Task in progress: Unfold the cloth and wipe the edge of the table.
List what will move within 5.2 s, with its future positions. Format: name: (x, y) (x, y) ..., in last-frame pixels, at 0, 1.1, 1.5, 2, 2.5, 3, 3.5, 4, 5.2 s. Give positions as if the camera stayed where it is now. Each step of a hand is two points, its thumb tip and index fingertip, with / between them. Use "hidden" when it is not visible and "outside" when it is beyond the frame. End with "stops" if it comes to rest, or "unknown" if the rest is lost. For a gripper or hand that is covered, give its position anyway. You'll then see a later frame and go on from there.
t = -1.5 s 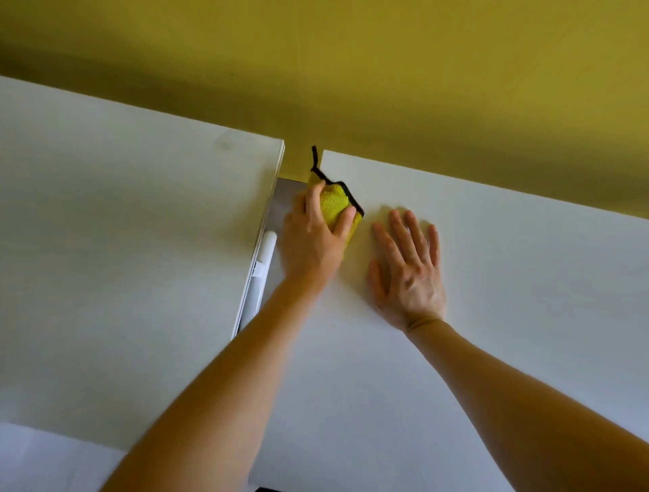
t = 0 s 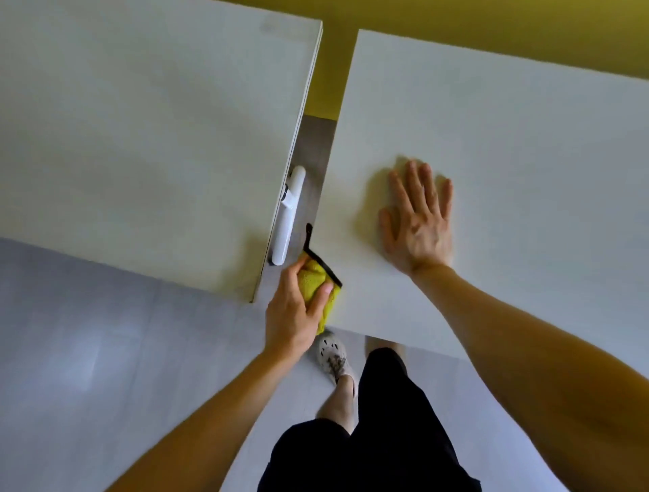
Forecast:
yellow cloth with black trim: (315, 282) (324, 235) (353, 125) (373, 8) (419, 56) (462, 50) (470, 63) (485, 69) (523, 73)
left hand: (330, 280)/(306, 258) (338, 232)/(317, 218) (368, 113)/(338, 110) (384, 16)/outside (382, 123)/(369, 93) (380, 126)/(357, 92) (377, 132)/(355, 96) (380, 127)/(357, 94) (381, 125)/(364, 84)
right hand: (387, 207)/(402, 169) (389, 208)/(402, 171) (387, 192)/(398, 167) (426, 120)/(439, 90) (410, 72)/(433, 31) (444, 36)/(455, 34) (451, 43)/(454, 49) (461, 54)/(468, 51) (494, 54)/(502, 62)

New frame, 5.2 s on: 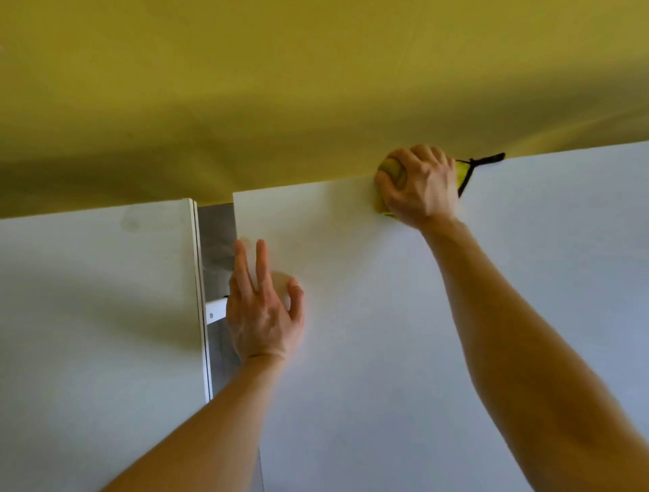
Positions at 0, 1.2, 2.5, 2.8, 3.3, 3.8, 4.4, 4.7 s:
yellow cloth with black trim: (411, 183) (439, 180) (536, 169) (463, 177) (572, 164) (516, 173) (499, 173) (488, 174)
left hand: (291, 279)/(258, 244) (296, 278)/(281, 243) (414, 245)/(391, 214) (409, 246)/(387, 216) (410, 245)/(380, 215) (408, 245)/(379, 217) (411, 242)/(379, 215) (411, 241)/(384, 213)
right hand: (376, 175)/(388, 171) (410, 164)/(417, 166) (514, 163)/(514, 149) (433, 172)/(439, 172) (544, 154)/(544, 150) (492, 165)/(489, 152) (476, 170)/(473, 157) (458, 167)/(463, 164)

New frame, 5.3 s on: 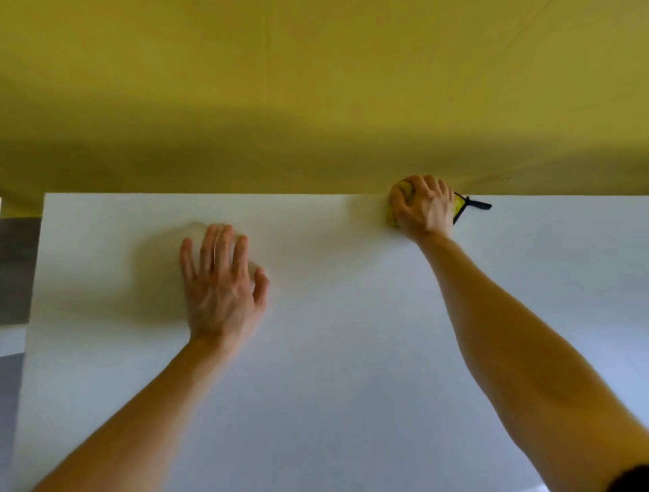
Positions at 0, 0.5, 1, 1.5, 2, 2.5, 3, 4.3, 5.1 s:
yellow cloth with black trim: (422, 203) (460, 204) (493, 207) (454, 207) (434, 209) (442, 207) (480, 206) (534, 205) (514, 208)
left hand: (257, 264)/(237, 236) (375, 253)/(363, 225) (396, 258)/(369, 224) (417, 251)/(399, 221) (417, 251)/(397, 224) (419, 250)/(400, 222) (419, 250)/(401, 221) (515, 258)/(506, 232) (519, 257)/(505, 231)
right hand: (396, 191)/(400, 194) (442, 194)/(446, 193) (476, 196)/(476, 192) (439, 201)/(436, 192) (415, 200)/(414, 197) (417, 201)/(419, 200) (456, 198)/(457, 195) (517, 194)/(511, 196) (508, 200)/(497, 194)

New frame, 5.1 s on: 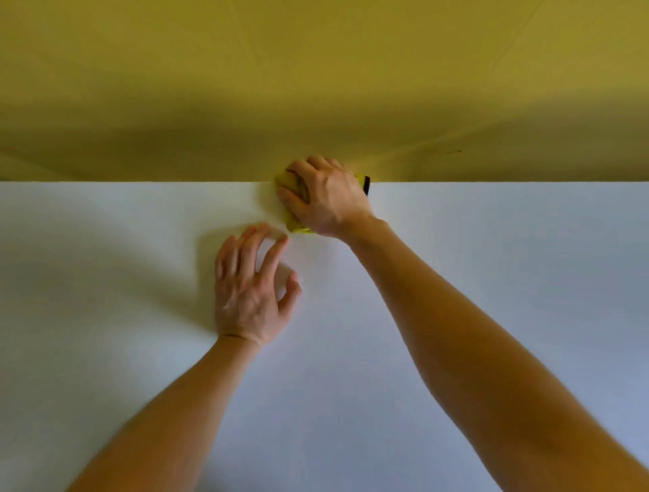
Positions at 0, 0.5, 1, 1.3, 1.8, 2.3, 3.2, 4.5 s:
yellow cloth with black trim: (312, 198) (318, 196) (373, 196) (408, 196) (347, 196) (456, 196) (574, 197) outside
left hand: (290, 265)/(280, 230) (288, 265)/(269, 230) (288, 265)/(271, 231) (289, 266)/(271, 232) (288, 267)/(286, 231) (370, 265)/(369, 236) (434, 260)/(416, 221) (431, 260)/(413, 221)
right hand: (281, 189)/(295, 179) (272, 190)/(287, 182) (332, 179)/(348, 178) (382, 184)/(391, 171) (307, 186)/(319, 180) (420, 189)/(428, 182) (548, 181)/(549, 180) (621, 175)/(619, 181)

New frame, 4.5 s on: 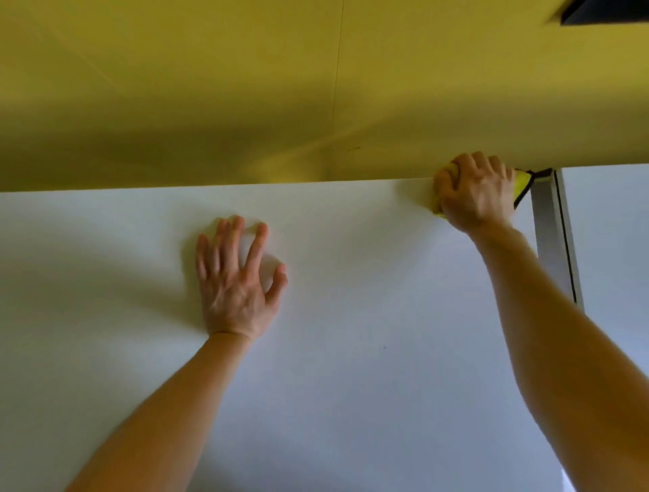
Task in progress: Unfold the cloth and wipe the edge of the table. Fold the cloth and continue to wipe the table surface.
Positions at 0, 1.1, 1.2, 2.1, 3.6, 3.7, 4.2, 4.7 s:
yellow cloth with black trim: (481, 189) (528, 191) (528, 189) (483, 285) outside outside outside outside
left hand: (276, 259)/(257, 222) (394, 316)/(390, 212) (396, 317)/(391, 211) (392, 314)/(389, 213) outside outside outside (641, 391)/(636, 329)
right hand: (445, 171)/(455, 176) (512, 169)/(511, 174) (509, 180)/(518, 177) (440, 303)/(454, 265) outside outside outside outside

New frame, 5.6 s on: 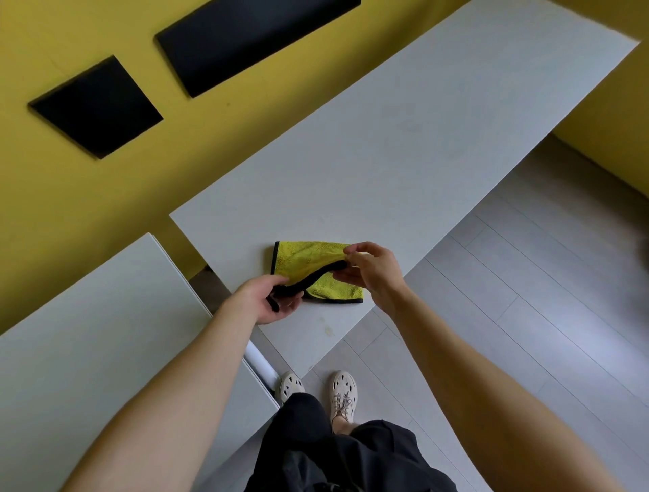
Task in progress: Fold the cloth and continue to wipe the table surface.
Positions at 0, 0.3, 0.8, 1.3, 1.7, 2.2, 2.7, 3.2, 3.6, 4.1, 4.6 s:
yellow cloth with black trim: (316, 270) (320, 267) (309, 275) (313, 260) (297, 267) (298, 277) (313, 293) (333, 296) (382, 263) (314, 336) (310, 330)
left hand: (292, 282)/(294, 289) (285, 240)/(274, 233) (273, 310)/(251, 254) (253, 294)/(234, 221) (253, 295)/(235, 221) (253, 294)/(237, 222) (253, 294)/(241, 222) (261, 320)/(272, 251) (263, 319)/(272, 250) (243, 293)/(262, 249) (235, 287)/(231, 237)
right hand: (349, 260)/(346, 256) (348, 222)/(345, 222) (324, 276)/(322, 248) (307, 276)/(311, 240) (272, 278)/(275, 244) (274, 280)/(287, 247) (286, 296)/(307, 261) (312, 300)/(327, 264) (368, 266)/(383, 236) (306, 358)/(304, 321) (299, 353)/(290, 316)

